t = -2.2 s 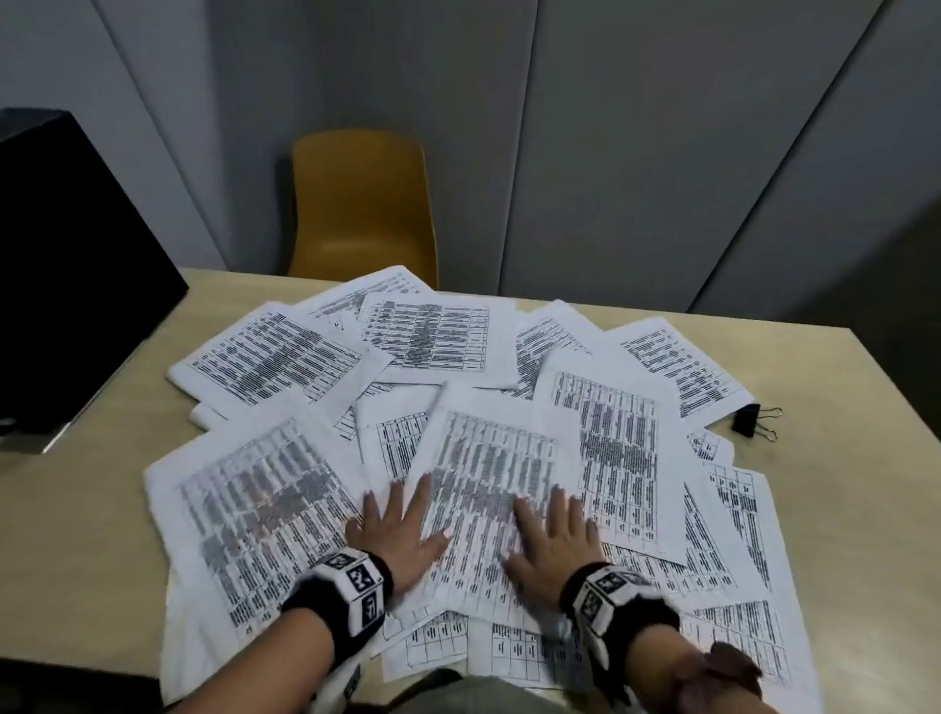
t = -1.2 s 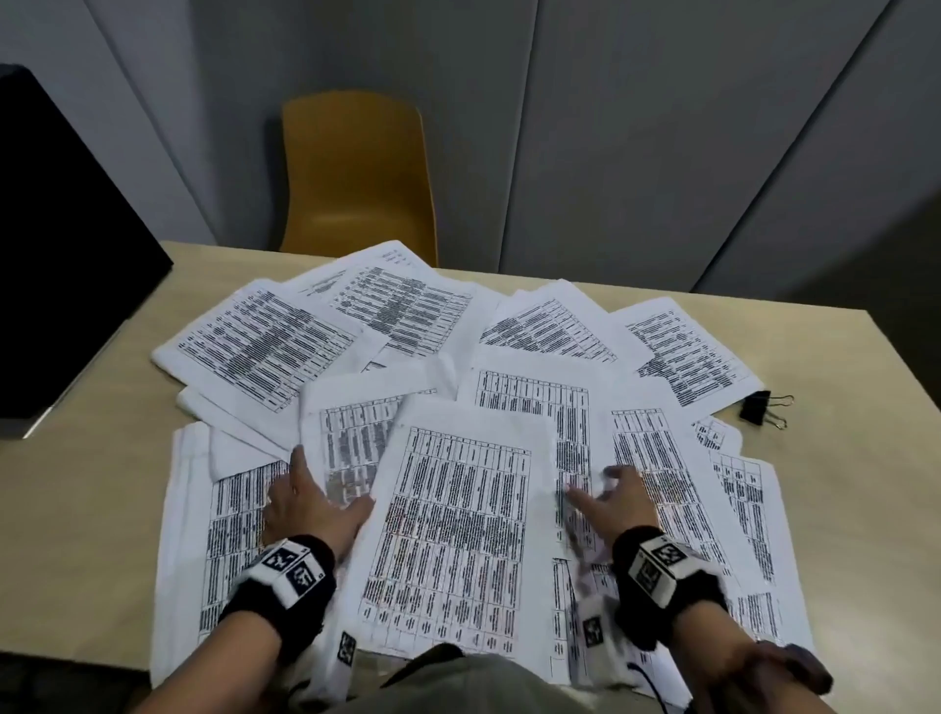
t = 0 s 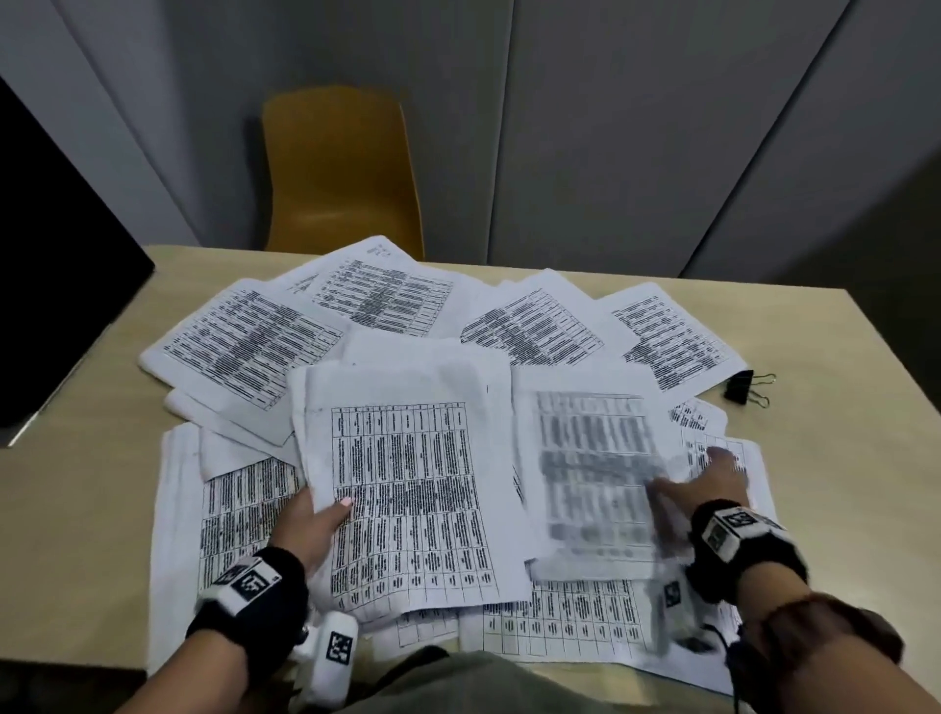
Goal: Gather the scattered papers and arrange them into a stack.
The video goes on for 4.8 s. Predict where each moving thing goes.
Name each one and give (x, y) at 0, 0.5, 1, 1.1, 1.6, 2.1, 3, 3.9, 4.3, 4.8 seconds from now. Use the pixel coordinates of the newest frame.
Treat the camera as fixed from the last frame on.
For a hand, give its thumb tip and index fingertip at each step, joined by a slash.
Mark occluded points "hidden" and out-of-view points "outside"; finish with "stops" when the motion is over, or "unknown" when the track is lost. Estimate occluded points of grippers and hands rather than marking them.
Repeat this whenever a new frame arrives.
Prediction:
printed paper sheet: (409, 493) (411, 487) (409, 499) (410, 503) (428, 504) (483, 524) (585, 456) (538, 518) (525, 522) hidden
printed paper sheet: (247, 346) (247, 346) (247, 346) (247, 346) (247, 346) (247, 346) (317, 361) (332, 376) (316, 394) (460, 459)
printed paper sheet: (537, 327) (537, 327) (534, 317) (529, 320) (510, 340) (512, 341) (570, 266) (521, 358) stops
printed paper sheet: (595, 464) (555, 446) (555, 458) (555, 459) (556, 506) hidden hidden hidden hidden hidden
left hand: (349, 497)/(344, 492) (354, 502)/(345, 495) (344, 499)/(338, 488) (347, 501)/(341, 486) (371, 493)/(361, 474) (432, 493)/(434, 477) (344, 498)/(333, 459) (299, 443)/(269, 455) (254, 488)/(248, 486) (370, 505)/(376, 483)
right hand: (648, 483)/(710, 460) (568, 494)/(619, 485) (612, 483)/(622, 466) (599, 472)/(610, 461) (569, 508)/(568, 499) (558, 501)/(579, 497) (656, 454)/(666, 455) (617, 501)/(620, 488) (610, 504)/(613, 486) (578, 477)/(580, 481)

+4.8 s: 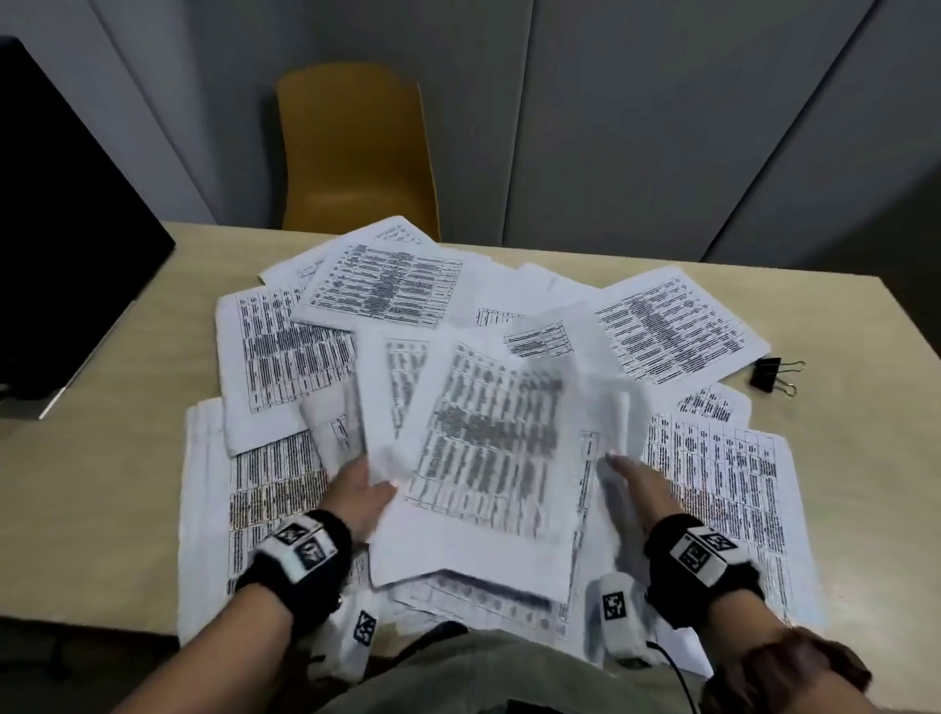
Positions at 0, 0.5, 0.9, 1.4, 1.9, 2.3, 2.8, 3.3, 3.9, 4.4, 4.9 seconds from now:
printed paper sheet: (485, 439) (559, 478) (575, 479) (531, 477) (498, 476) (464, 476) (463, 480) (458, 479) (460, 483) (453, 482) (451, 479)
printed paper sheet: (544, 339) (538, 329) (543, 310) (482, 318) (447, 327) (424, 332) (442, 336) (551, 399) hidden hidden hidden
left hand: (393, 483)/(399, 461) (353, 465)/(324, 444) (371, 477)/(349, 459) (411, 483)/(397, 466) (382, 498)/(379, 485) (361, 479)/(357, 465) (351, 488)/(354, 471) (351, 486)/(348, 473) (375, 500)/(364, 487) (376, 493)/(325, 484) (369, 504)/(340, 498)
right hand: (601, 460)/(601, 465) (612, 494)/(619, 492) (630, 501)/(643, 492) (581, 489)/(589, 480) (552, 486)/(560, 479) (570, 440)/(575, 427) (581, 438)/(581, 436) (601, 436)/(604, 442) (577, 436)/(578, 423) (607, 389)/(692, 381) (661, 437)/(661, 426)

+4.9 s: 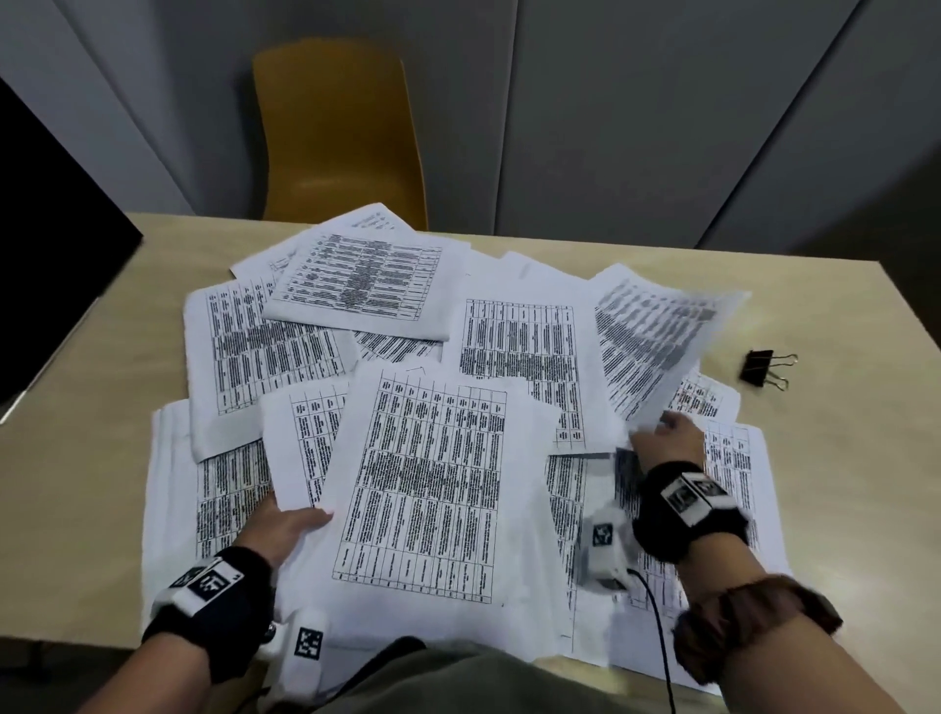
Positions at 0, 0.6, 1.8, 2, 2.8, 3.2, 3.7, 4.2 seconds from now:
printed paper sheet: (426, 486) (427, 491) (429, 477) (427, 476) (385, 427) hidden hidden hidden
printed paper sheet: (654, 346) (630, 366) outside outside (630, 367) (591, 388) (575, 386) (516, 406)
printed paper sheet: (522, 361) (530, 369) (826, 142) (799, 121) (495, 399) (465, 394) (460, 383) (431, 456)
left hand: (342, 512)/(315, 504) (333, 514)/(330, 504) (338, 504)/(327, 492) (338, 504)/(320, 492) (351, 483)/(318, 474) (359, 463)/(355, 464) (368, 480)/(355, 472) (369, 426)/(356, 437)
right hand: (646, 439)/(647, 427) (586, 433)/(629, 450) (762, 321)/(767, 336) (718, 316)/(730, 329) (563, 476)/(567, 485) (521, 494)/(534, 504) (539, 436)/(548, 453) (520, 501)/(530, 495)

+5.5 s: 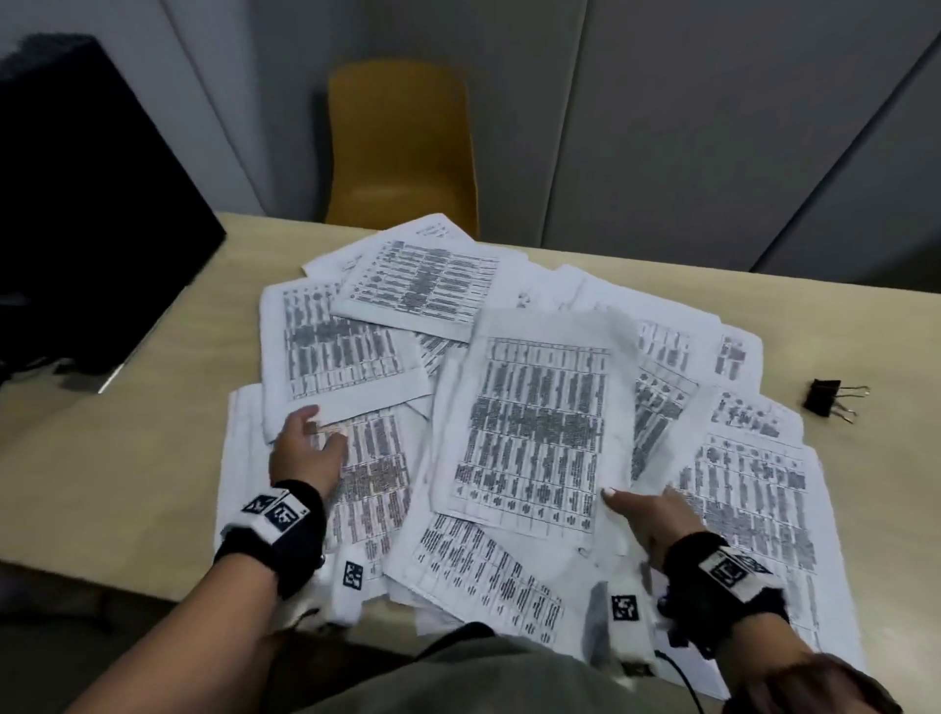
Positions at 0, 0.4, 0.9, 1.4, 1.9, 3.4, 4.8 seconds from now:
printed paper sheet: (423, 283) (423, 283) (423, 283) (423, 283) (423, 283) (423, 283) (430, 347)
printed paper sheet: (338, 342) (330, 366) (325, 376) (312, 376) (243, 262) (646, 388) (634, 387)
printed paper sheet: (360, 478) (360, 478) (350, 519) (343, 555) (258, 530) hidden hidden
left hand: (338, 431)/(318, 406) (337, 477)/(320, 466) (288, 443)/(244, 470) (304, 470)/(291, 473) (225, 391)/(230, 386) (391, 382)/(376, 356) (368, 372)/(319, 357)
right hand: (594, 493)/(647, 511) (598, 501)/(650, 529) (600, 497)/(645, 517) (601, 496)/(638, 516) (601, 495)/(657, 514) (662, 469)/(667, 478) (657, 464)/(653, 476)

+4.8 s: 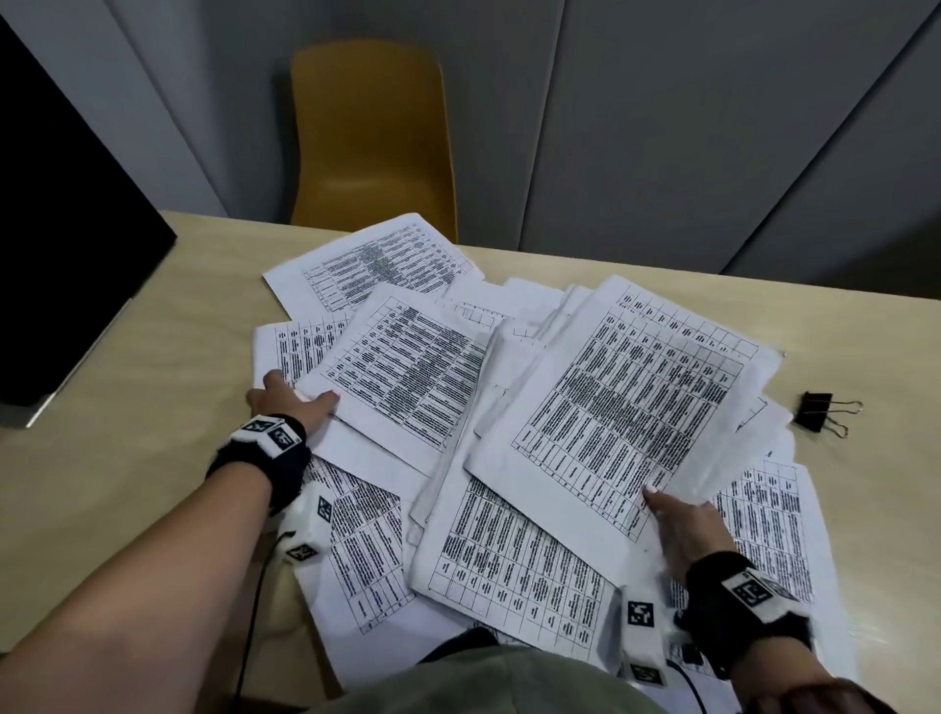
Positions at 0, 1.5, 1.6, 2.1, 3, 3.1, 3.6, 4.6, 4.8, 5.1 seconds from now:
printed paper sheet: (404, 371) (399, 386) (400, 376) (398, 369) (300, 350) (283, 344) (215, 297) (458, 374) (503, 425) (532, 420)
printed paper sheet: (625, 409) (616, 414) (611, 412) (606, 416) (605, 420) (602, 419) (599, 427) (657, 428) hidden hidden
left hand: (337, 396)/(282, 380) (376, 431)/(337, 455) (389, 426)/(339, 442) (359, 438)/(350, 430) (289, 439)/(276, 426) (274, 437)/(264, 419) (172, 414)/(157, 388) (415, 446)/(391, 433) (456, 478)/(435, 460) (475, 470)/(455, 449)
right hand: (649, 490)/(644, 499) (640, 492)/(669, 520) (641, 487)/(682, 517) (639, 485)/(678, 512) (633, 498)/(645, 500) (633, 497)/(645, 499) (632, 502)/(642, 499) (649, 495)/(647, 514) (624, 495)/(623, 506) (614, 524)/(630, 530)

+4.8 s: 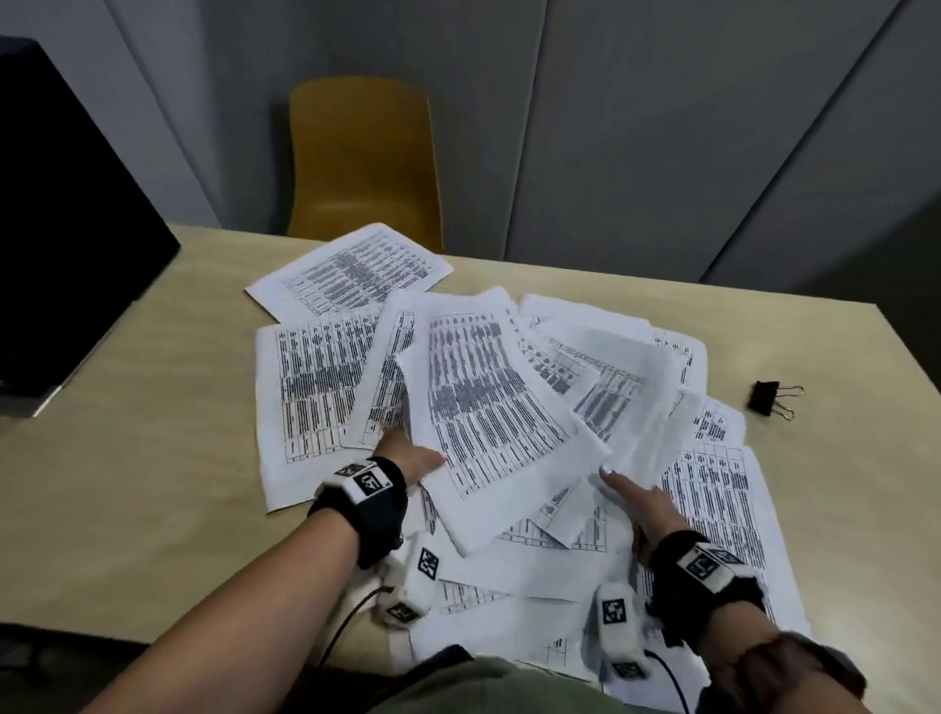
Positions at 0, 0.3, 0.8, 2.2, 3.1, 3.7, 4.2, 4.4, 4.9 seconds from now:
printed paper sheet: (485, 400) (511, 399) (511, 345) (512, 366) stops
printed paper sheet: (353, 275) (353, 275) (353, 275) (351, 360) hidden hidden hidden hidden hidden
printed paper sheet: (313, 395) (313, 395) (332, 369) (346, 485) (339, 453) (375, 444) (371, 428) (364, 405) (269, 323)
left hand: (443, 458)/(424, 444) (460, 451)/(442, 434) (320, 348)/(314, 338) (348, 432)/(320, 418) (310, 400)/(303, 395) (384, 432)/(373, 424) (371, 479)/(362, 465) (324, 454)/(315, 450) (204, 391)/(194, 386)
right hand: (596, 470)/(597, 485) (588, 497)/(602, 502) (584, 437)/(591, 459) (586, 463)/(585, 452) (588, 462)/(586, 454) (588, 467)/(588, 455) (583, 460)/(597, 471) (584, 458)/(620, 474) (581, 460)/(625, 476)

